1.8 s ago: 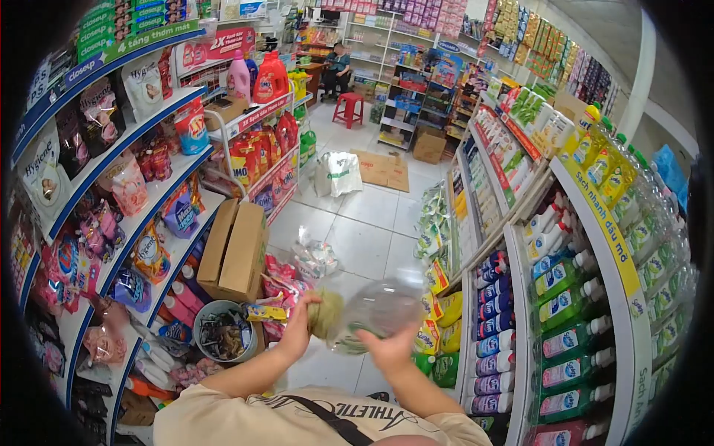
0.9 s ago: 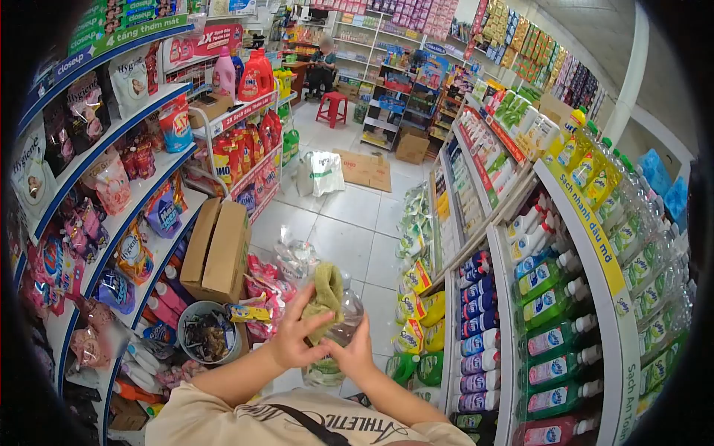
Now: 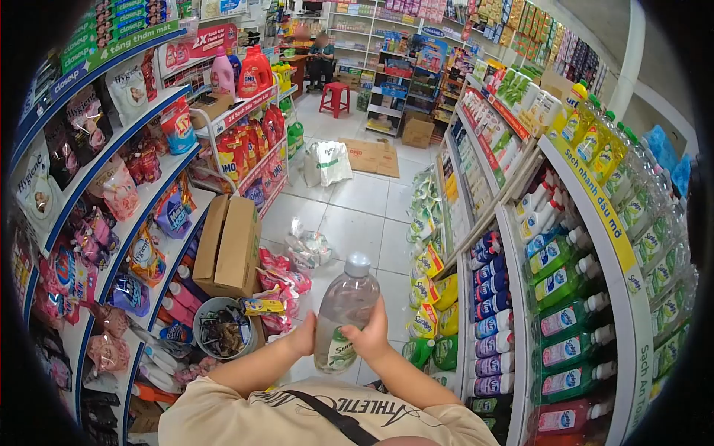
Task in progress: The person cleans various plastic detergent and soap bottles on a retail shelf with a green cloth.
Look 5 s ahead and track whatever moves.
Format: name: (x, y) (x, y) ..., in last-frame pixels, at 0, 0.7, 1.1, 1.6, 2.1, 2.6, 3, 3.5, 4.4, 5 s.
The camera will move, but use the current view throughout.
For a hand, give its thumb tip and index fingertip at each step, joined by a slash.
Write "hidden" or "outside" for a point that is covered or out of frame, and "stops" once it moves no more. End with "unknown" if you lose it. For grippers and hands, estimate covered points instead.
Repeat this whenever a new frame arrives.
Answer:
green cloth: hidden (293, 283) (332, 309) (285, 265) (274, 227) (322, 312) (338, 316) (324, 319) (342, 316) (313, 290)
clear dish soap bottle: (345, 316) (330, 276) (367, 278) (325, 299) (317, 323) (332, 277) (419, 293) (399, 342) (383, 291) (351, 302)
left hand: (314, 308)/(350, 307) (297, 283)/(305, 254) (327, 354)/(335, 294) (282, 299)/(321, 260) (278, 290)/(276, 229) (330, 354)/(343, 339) (333, 344)/(346, 298) (334, 314)/(339, 297) (355, 376)/(365, 338) (336, 361)/(328, 298)
right hand: (340, 328)/(357, 288) (323, 341)/(353, 286) (341, 348)/(374, 290) (336, 369)/(352, 302) (352, 378)/(329, 309) (335, 360)/(355, 292) (343, 355)/(409, 292) (380, 334)/(388, 305) (369, 323)/(386, 289) (345, 337)/(351, 301)

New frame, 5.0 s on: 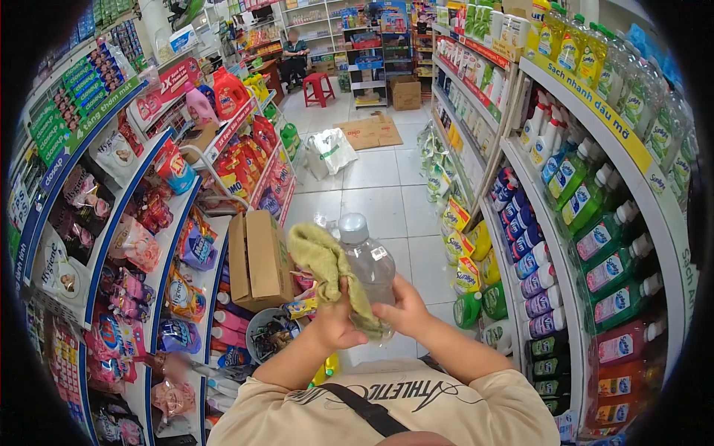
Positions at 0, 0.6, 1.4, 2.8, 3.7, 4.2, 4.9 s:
green cloth: (327, 271) (345, 311) (384, 292) (392, 288) (389, 313) (447, 341) (506, 314)
clear dish soap bottle: (367, 273) (361, 284) (620, 174) (690, 162) hidden hidden hidden
left hand: (368, 336)/(343, 275) (334, 294)/(347, 286) (382, 288)/(386, 277) (390, 285)/(391, 269) (393, 312)/(391, 298) (444, 340)/(448, 326) (465, 367)/(463, 336)
right hand: (369, 309)/(368, 272) (372, 307)/(374, 271) (602, 189)/(629, 177) unknown

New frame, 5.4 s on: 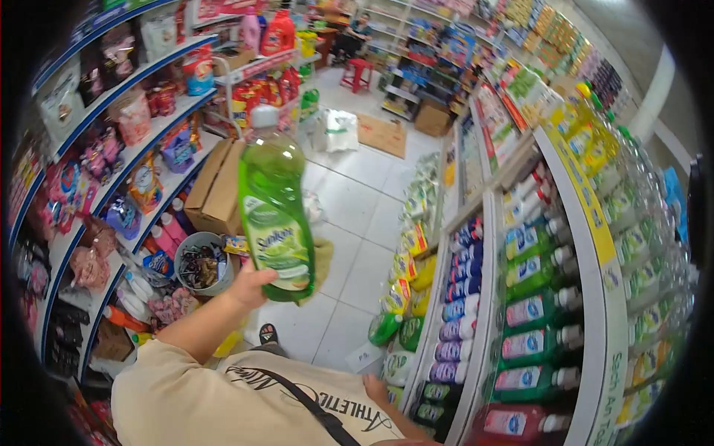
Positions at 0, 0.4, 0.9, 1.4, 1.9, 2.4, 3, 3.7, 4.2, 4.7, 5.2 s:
green cloth: (320, 262) (370, 335) (417, 369) (406, 380) (419, 350) (478, 364) (409, 366) (385, 312) (367, 353) (402, 329) (391, 331)
green Sunlight dish soap bottle: (276, 212) (344, 276) (393, 331) (399, 344) (424, 310) (416, 317) (390, 318) (365, 356) (374, 364) (399, 354) (431, 382)
left hand: (274, 275)/(290, 247) (324, 326)/(348, 313) (377, 376)/(383, 344) (385, 358)/(393, 355) (374, 322)/(407, 333) (375, 400)/(405, 345) (343, 372)/(378, 339) (378, 337)/(382, 296) (357, 379)/(364, 358) (406, 335)/(410, 313) (414, 377)/(426, 376)
right hand: (363, 379)/(365, 379) (361, 327)/(352, 316) (422, 367)/(416, 346) (376, 396)/(393, 374) (378, 382)/(384, 360) (432, 383)/(487, 355) (416, 355)/(422, 312) (377, 349)/(385, 333) (389, 355)/(396, 344) (407, 362)/(425, 336) (433, 411)/(447, 365)

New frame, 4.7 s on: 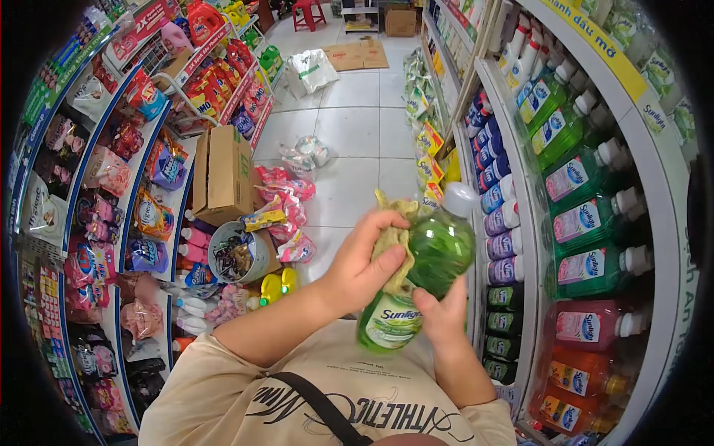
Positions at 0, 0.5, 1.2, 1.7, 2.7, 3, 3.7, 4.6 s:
green cloth: (394, 245) (380, 253) (361, 265) (304, 218) (364, 251) (358, 239) (426, 279) (286, 323)
green Sunlight dish soap bottle: (417, 277) (463, 305) hidden hidden hidden hidden hidden hidden
left hand: (400, 253)/(400, 220) (440, 304)/(459, 297) (368, 263)/(384, 240) (305, 211)/(319, 196) (358, 246)/(372, 232) (354, 234)/(369, 223) (426, 269)/(437, 257) (289, 337)/(303, 331)
right hand: (417, 290)/(438, 244) (464, 355)/(474, 281) unknown

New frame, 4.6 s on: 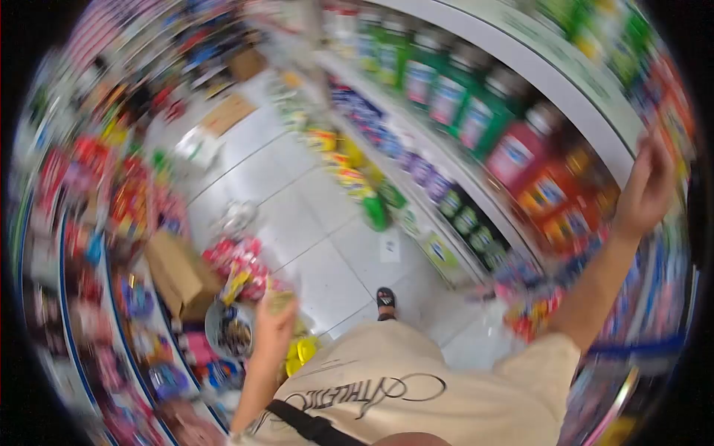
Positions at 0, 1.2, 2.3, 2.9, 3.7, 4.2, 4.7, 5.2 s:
green cloth: (281, 306) (289, 249) (267, 220) (282, 249) hidden hidden hidden (296, 186)
teal Sunlight floor cleaner bottle with white cap: (484, 117) (477, 116) (305, 248) (295, 229) (291, 248) (302, 246) (309, 243) (306, 248)
left hand: (291, 317)/(297, 304) (305, 253)/(287, 237) (245, 207)/(279, 188) (270, 232)/(310, 226) (253, 226)/(288, 216) (268, 230)/(291, 223) (245, 227)/(256, 199) (263, 222)/(266, 207)
right hand: (643, 146)/(651, 132) (481, 79)/(501, 73) (286, 218)/(293, 191) (256, 164)/(261, 149) (356, 23)/(300, 15) (296, 232)/(286, 250) (305, 233)/(292, 245) (299, 213)/(296, 184)

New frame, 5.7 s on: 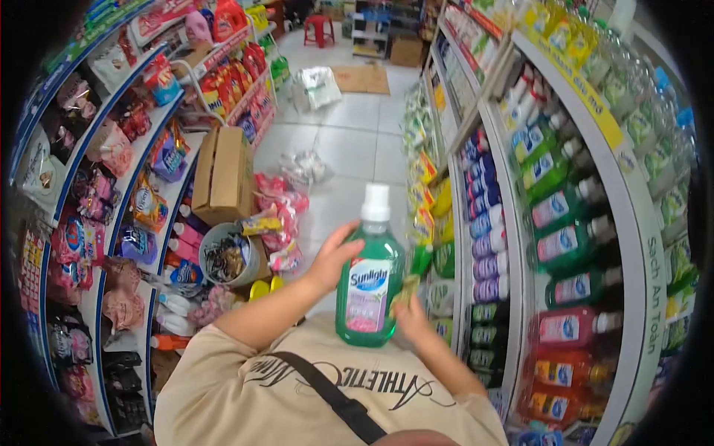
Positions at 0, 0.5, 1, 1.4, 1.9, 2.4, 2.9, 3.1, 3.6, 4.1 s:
green cloth: (406, 295) (411, 284) (416, 271) (410, 259) (398, 237) (351, 254) (372, 300) (354, 299) (319, 153) (335, 244)
teal Sunlight floor cleaner bottle with white cap: (369, 279) (380, 285) (377, 280) (376, 280) (368, 290) (382, 276) (432, 268) (396, 264) (417, 267) (568, 279)
left hand: (359, 244)/(363, 226) (367, 260)/(384, 233) (364, 244)/(383, 232) (372, 252)/(368, 231) (392, 269)/(402, 260) (359, 272)/(358, 245) (343, 238)/(389, 254) (339, 242)/(370, 254) (313, 160)/(320, 127) (332, 252)/(339, 231)
right hand: (388, 308)/(393, 288) (387, 281)/(363, 282) (413, 262)/(397, 254) (392, 282)/(403, 253) (379, 275)/(390, 251) (389, 288)/(402, 257) (416, 311)/(427, 256) (379, 301)/(404, 249) (400, 299)/(429, 259) (547, 281)/(577, 285)

